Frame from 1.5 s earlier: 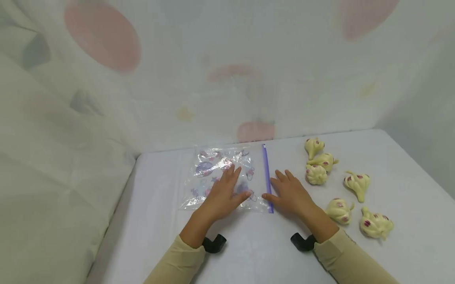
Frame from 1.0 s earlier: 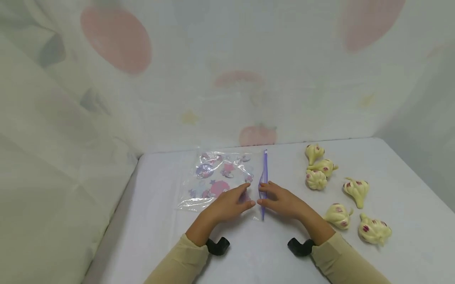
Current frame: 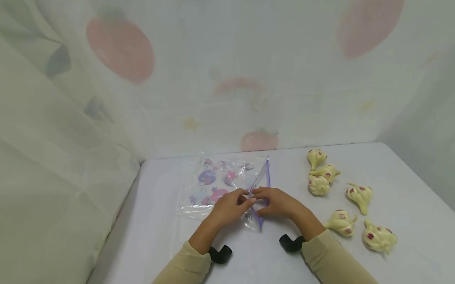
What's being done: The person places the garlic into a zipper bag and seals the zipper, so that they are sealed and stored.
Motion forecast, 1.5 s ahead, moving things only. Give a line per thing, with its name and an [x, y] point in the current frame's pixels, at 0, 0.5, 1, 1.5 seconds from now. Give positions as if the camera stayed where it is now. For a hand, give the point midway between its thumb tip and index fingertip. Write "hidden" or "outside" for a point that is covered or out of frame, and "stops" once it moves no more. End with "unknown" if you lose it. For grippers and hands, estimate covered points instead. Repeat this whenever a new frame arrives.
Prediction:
right hand: [249, 208] [249, 207] [244, 195] [253, 193]

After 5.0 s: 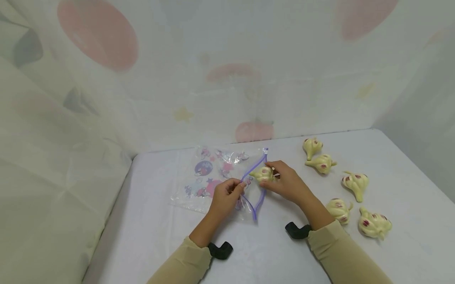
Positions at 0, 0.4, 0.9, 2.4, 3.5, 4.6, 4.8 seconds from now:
cream garlic bulb with purple spots: [265, 174] [260, 179] [259, 179] [246, 167] stops
cream garlic bulb with purple spots: [323, 164] [323, 164] [323, 164] [323, 164] [324, 162] [306, 170] [304, 170]
right hand: [259, 174] [255, 179] [256, 177] [254, 180] [317, 158] [302, 169] [300, 169]

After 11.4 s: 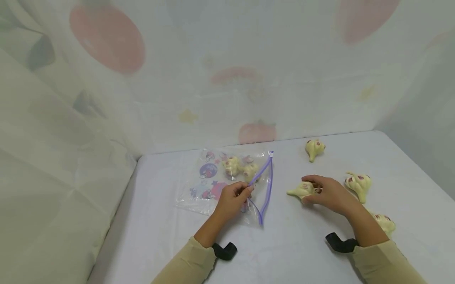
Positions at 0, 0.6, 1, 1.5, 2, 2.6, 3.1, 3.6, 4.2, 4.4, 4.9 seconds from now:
cream garlic bulb with purple spots: [306, 190] [296, 177] [294, 177] [290, 175] [271, 181] [267, 180] [265, 181] [263, 182] [255, 182] [252, 179] [247, 175]
right hand: [298, 190] [288, 176] [288, 176] [282, 175] [263, 182] [263, 179] [263, 180] [262, 181] [258, 183] [256, 184] [253, 189]

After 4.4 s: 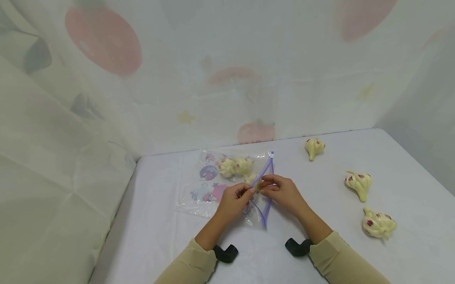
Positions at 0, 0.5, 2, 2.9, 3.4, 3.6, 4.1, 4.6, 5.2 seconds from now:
cream garlic bulb with purple spots: [358, 183] [358, 183] hidden [331, 180] [329, 180] [329, 181] [324, 177] [313, 175] [306, 176]
right hand: [257, 186] [254, 190] [336, 170] [319, 183] [319, 187] [319, 186] [313, 180] [307, 175] [302, 177]

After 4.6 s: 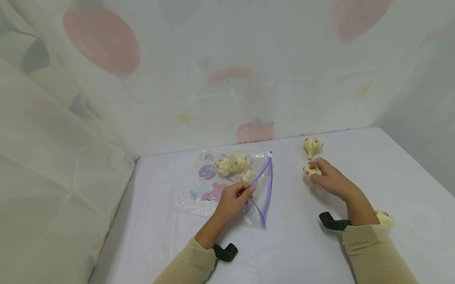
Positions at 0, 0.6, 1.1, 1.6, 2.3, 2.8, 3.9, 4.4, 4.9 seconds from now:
cream garlic bulb with purple spots: [312, 174] [304, 174] [303, 175] [300, 176] [284, 175] [269, 182] [256, 178] [247, 171] [244, 167]
right hand: [306, 173] [300, 176] [299, 177] [298, 178] [282, 182] [270, 189] [256, 185] [250, 182] [247, 184]

